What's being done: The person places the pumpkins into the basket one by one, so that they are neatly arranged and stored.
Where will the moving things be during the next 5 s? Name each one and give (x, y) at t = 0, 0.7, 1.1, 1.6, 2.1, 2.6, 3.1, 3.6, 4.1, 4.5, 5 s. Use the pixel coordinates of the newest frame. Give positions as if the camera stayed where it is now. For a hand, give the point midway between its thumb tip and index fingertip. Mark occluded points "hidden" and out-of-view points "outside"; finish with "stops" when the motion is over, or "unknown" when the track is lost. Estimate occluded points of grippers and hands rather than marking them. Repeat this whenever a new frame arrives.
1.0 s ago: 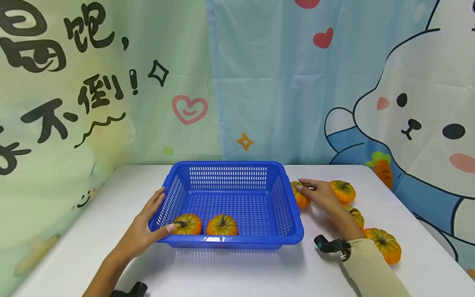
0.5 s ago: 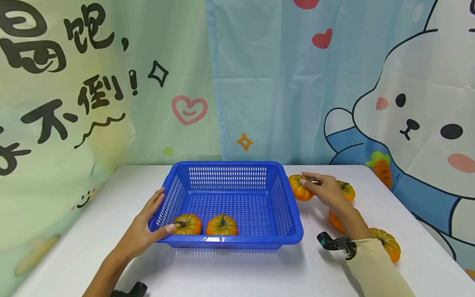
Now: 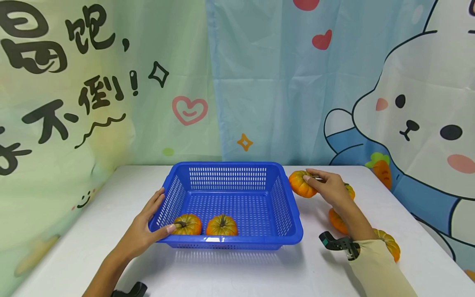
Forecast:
small orange pumpkin: (303, 184) (294, 181) (286, 184) (279, 186) (270, 186) (264, 196) (259, 198) (254, 209) (249, 216) (250, 226) (251, 228)
right hand: (310, 172) (303, 168) (294, 172) (286, 174) (274, 175) (267, 185) (260, 188) (253, 199) (248, 208) (248, 217) (253, 224)

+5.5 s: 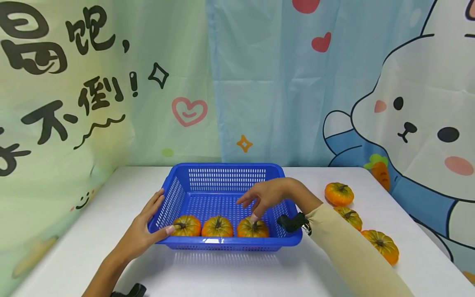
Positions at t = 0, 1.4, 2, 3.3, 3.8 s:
right hand: (249, 212) (281, 182) (306, 192) (358, 208) (362, 204)

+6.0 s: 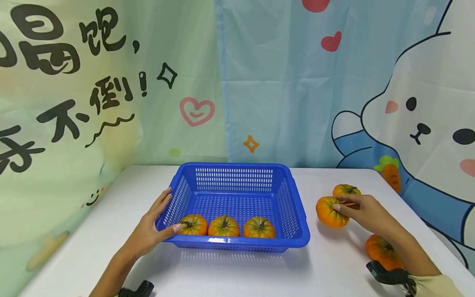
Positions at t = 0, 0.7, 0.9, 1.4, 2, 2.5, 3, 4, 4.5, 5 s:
small orange pumpkin: (332, 212) (315, 185) (307, 179) (290, 172) (267, 165) (247, 167) (230, 183) (215, 200) (214, 208) (209, 206)
right hand: (337, 201) (322, 177) (315, 171) (298, 162) (274, 157) (254, 159) (236, 174) (220, 192) (222, 197) (218, 198)

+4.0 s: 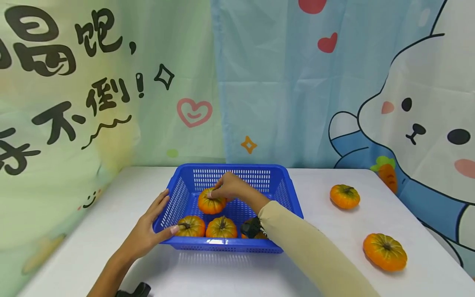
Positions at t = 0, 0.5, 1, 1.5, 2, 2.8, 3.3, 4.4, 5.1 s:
small orange pumpkin: (212, 201) (212, 209) (206, 207) (203, 207) (200, 205) stops
right hand: (218, 193) (220, 198) (216, 199) (216, 199) (213, 196) (209, 189) (215, 173) (250, 184) (301, 198)

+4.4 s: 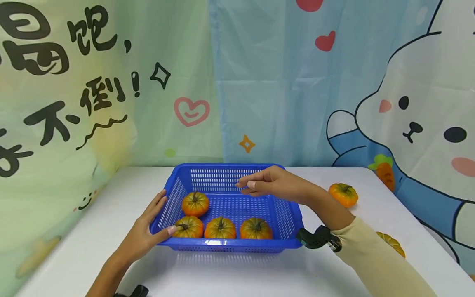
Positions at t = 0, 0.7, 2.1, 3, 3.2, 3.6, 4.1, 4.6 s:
small orange pumpkin: (387, 247) (387, 247) (387, 247) (377, 251) (372, 248) (357, 239) (338, 227) (328, 211)
right hand: (248, 184) (300, 198) (388, 228) (372, 234) (368, 230) (358, 222) (341, 211) (331, 196)

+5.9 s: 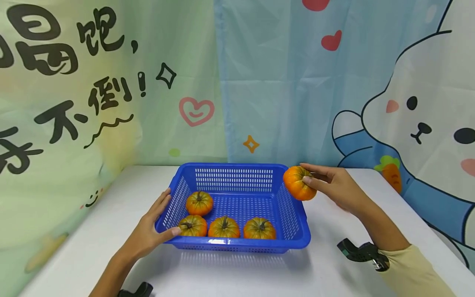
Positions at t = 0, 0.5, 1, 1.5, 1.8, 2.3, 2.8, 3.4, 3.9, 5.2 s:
small orange pumpkin: (300, 183) (285, 171) (265, 166) (248, 171) (242, 174) (234, 177) (232, 182) (233, 201) (229, 207) (225, 207)
right hand: (306, 172) (292, 161) (272, 156) (252, 161) (245, 165) (237, 168) (233, 174) (232, 195) (232, 199) (234, 182)

